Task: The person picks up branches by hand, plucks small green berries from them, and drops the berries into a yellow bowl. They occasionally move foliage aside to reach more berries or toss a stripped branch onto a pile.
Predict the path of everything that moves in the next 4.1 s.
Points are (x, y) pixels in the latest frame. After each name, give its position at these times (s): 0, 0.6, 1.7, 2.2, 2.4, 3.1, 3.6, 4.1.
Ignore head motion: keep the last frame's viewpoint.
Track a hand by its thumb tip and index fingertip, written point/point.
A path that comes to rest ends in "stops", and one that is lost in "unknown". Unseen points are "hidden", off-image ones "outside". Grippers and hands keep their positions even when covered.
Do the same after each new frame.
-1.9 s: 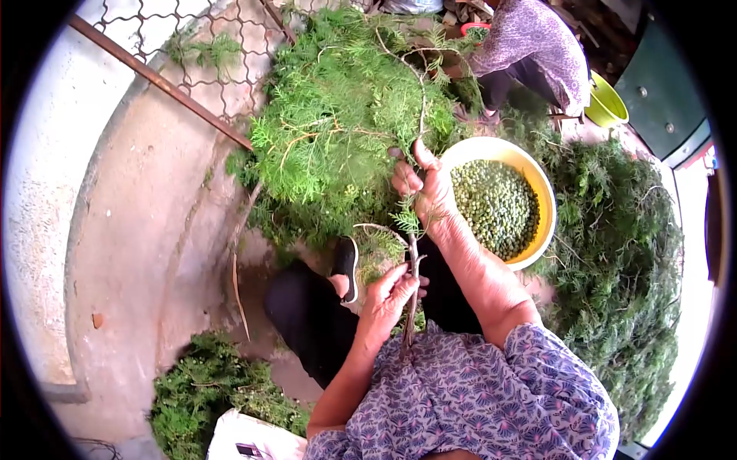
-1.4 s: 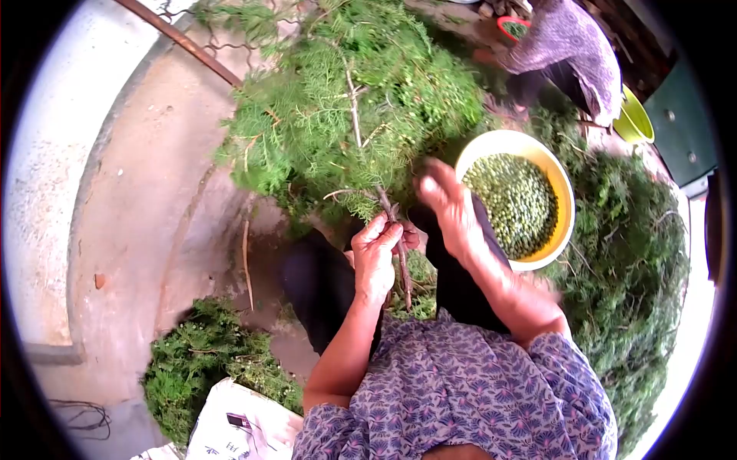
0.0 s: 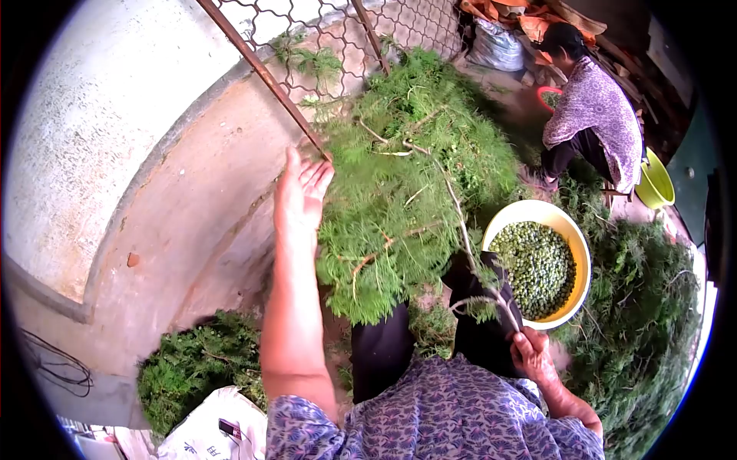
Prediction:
large forked cypress branch: (409, 207) (433, 268) (459, 281) (449, 295) (450, 280) (442, 276) (461, 271) (676, 311)
left hand: (292, 149)/(309, 160) (375, 195)/(370, 194) (452, 236)/(450, 234) (445, 239)/(443, 246) (410, 217)/(412, 213) (360, 212)/(352, 208) (317, 203)/(313, 203) (386, 183)/(381, 174)
right hand: (519, 333)/(511, 342) (562, 330)/(560, 325) (483, 212)/(477, 212) (448, 233)/(449, 228) (501, 211)/(495, 207) (520, 389)/(522, 374) (546, 355)/(546, 361) unknown

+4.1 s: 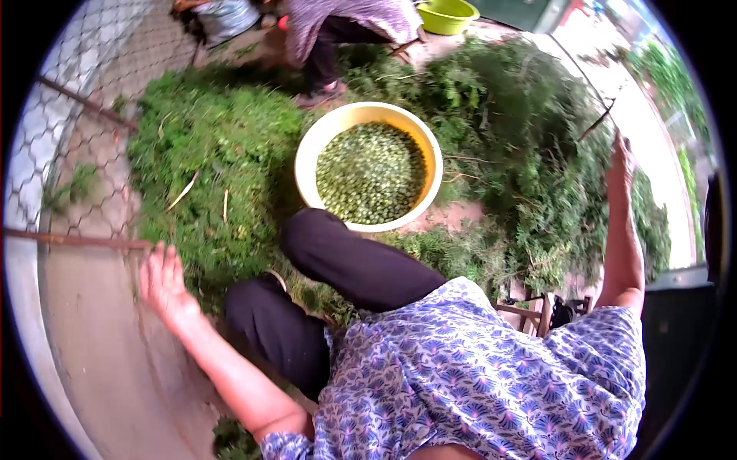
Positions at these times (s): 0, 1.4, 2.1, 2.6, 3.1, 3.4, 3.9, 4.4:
bushy cypress sprig with berries: hidden (231, 258) (180, 251) (167, 255) (176, 250) (180, 245) (187, 238) (188, 236)
left hand: (150, 257)/(147, 248) (142, 314)/(144, 307) (149, 278)/(136, 269) (166, 260)/(145, 241) (161, 242)/(163, 241) (166, 230)/(168, 224) stops
right hand: (616, 135)/(617, 135) (235, 273)/(231, 263) (166, 224)/(171, 224) (149, 233)/(156, 236) (159, 183)/(159, 187) (158, 208)/(163, 212) (173, 175)/(170, 183) (167, 196)/(173, 201)

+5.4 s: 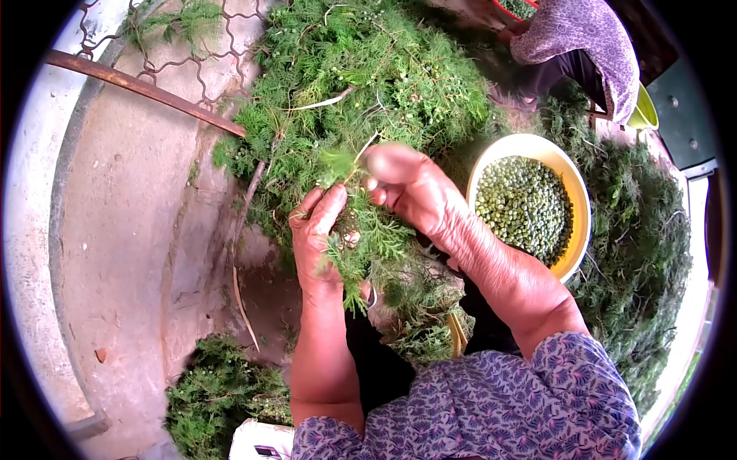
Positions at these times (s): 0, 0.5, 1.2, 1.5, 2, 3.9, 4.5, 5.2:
bushy cypress sprig with berries: (364, 228) (372, 225) (334, 220) (342, 209) (353, 205) (421, 199) hidden hidden
left hand: (328, 188)/(338, 183) (355, 190)/(358, 195) (295, 179)/(307, 181) (317, 177)/(322, 172) (354, 187)/(342, 163) (287, 192)/(286, 185) (256, 205)/(261, 204) (266, 214)/(269, 203)
right hand: (377, 154)/(368, 155) (352, 196)/(346, 169) (343, 204)/(332, 192) (348, 197)/(338, 177) (356, 165)/(350, 161) (472, 207)/(465, 197) (521, 154)/(515, 153) (392, 147)/(390, 137)

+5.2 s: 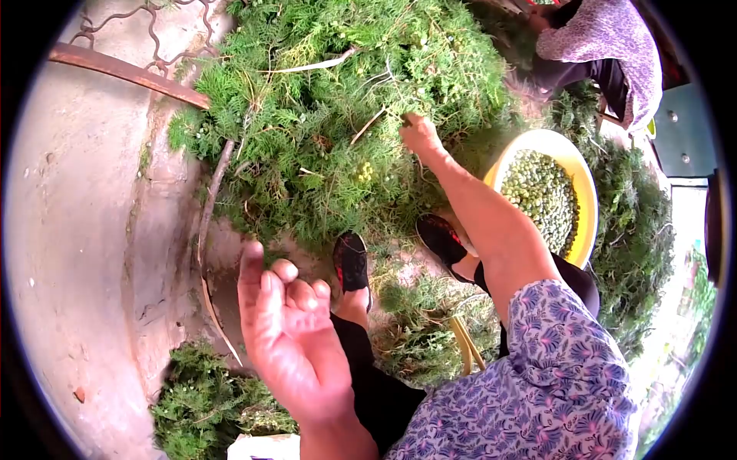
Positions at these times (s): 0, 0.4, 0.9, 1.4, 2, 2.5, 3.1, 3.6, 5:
small cypress sprig with berries: hidden (377, 124) (342, 187) (321, 265) (423, 272) (459, 262) (451, 264) (461, 285) (467, 252)
handful of small green berries: hidden hidden hidden hidden (439, 198) (482, 181) (524, 165) (530, 175) hidden
left hand: (264, 276)/(262, 246) (275, 272)/(268, 237) (274, 260)/(267, 234) (311, 276)/(293, 263) (425, 270)/(418, 255) (458, 256)/(453, 252) (422, 266)/(426, 264) (444, 272)/(448, 270) (456, 257)/(451, 241)
right hand: (405, 130)/(401, 116) (377, 110)/(378, 106) (366, 175)/(361, 169) (387, 365)/(373, 337) (429, 217)/(428, 192) (482, 178)/(476, 165) (524, 162)/(516, 145) (528, 175)/(528, 169) (497, 260)/(479, 224)

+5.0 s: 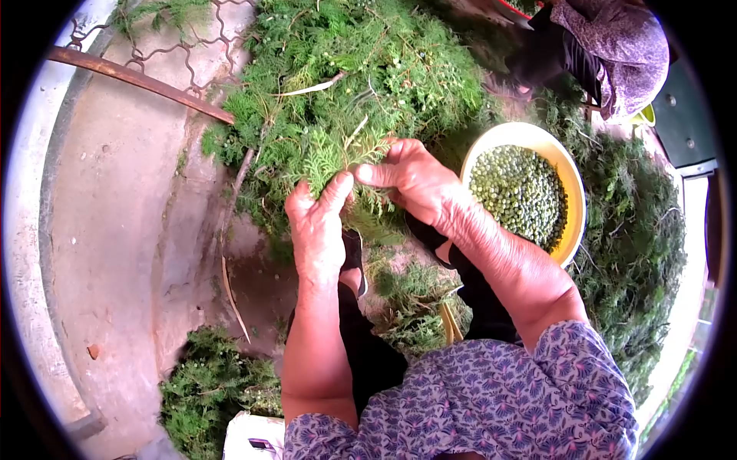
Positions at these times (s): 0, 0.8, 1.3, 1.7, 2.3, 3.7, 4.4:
small cypress sprig with berries: (346, 170) (339, 169) (367, 176) (401, 176) (613, 211) hidden hidden
cypress branch with bare woody stem: hidden hidden hidden hidden hidden (398, 173) (294, 169)
handful of small green berries: hidden (512, 144) (412, 146) hidden hidden hidden hidden
left hand: (341, 175)/(340, 168) (329, 169)/(327, 167) (366, 171)/(360, 173) (366, 172)/(362, 157) (295, 174)/(306, 167) (251, 196)/(259, 183) (250, 182)/(291, 166)
right hand: (358, 169)/(350, 154) (520, 147)/(511, 136) (418, 148)/(410, 134) (408, 176)/(415, 180) (612, 236)/(615, 230) (391, 181)/(398, 176) (317, 190)/(322, 192)

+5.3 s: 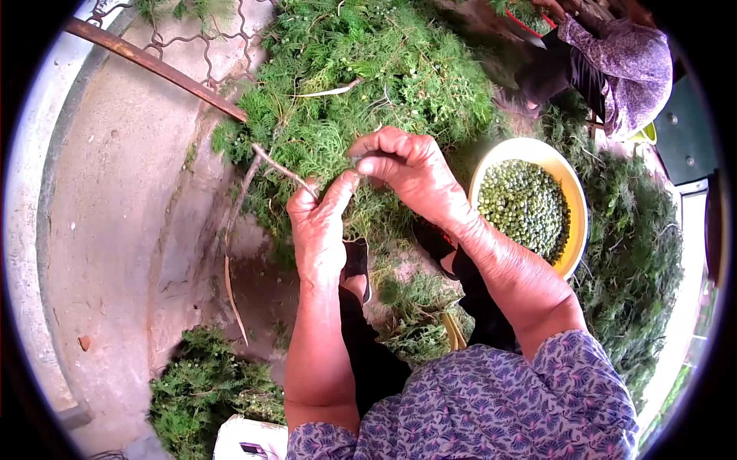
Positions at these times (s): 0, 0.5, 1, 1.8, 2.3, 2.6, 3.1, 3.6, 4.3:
cypress branch with bare woody stem: (346, 198) (344, 191) (364, 192) hidden hidden hidden hidden hidden hidden
thin-stemmed cypress sprig: hidden hidden hidden hidden (350, 162) (354, 176) (357, 181) (353, 199) (366, 176)
left hand: (347, 177)/(340, 165) (322, 167)/(316, 168) (336, 166)/(337, 166) (432, 220)/(436, 216) (423, 240)/(418, 223) (419, 245)/(414, 231) (340, 191)/(334, 178) (348, 182)/(341, 171) (367, 186)/(358, 172)
right hand: (362, 169)/(355, 153) (497, 145)/(497, 133) (370, 207)/(381, 195) (530, 188)/(528, 177) (373, 144)/(364, 132) (386, 162)/(388, 162) (406, 178)/(403, 174) (398, 254)/(394, 247) (378, 174)/(372, 172)

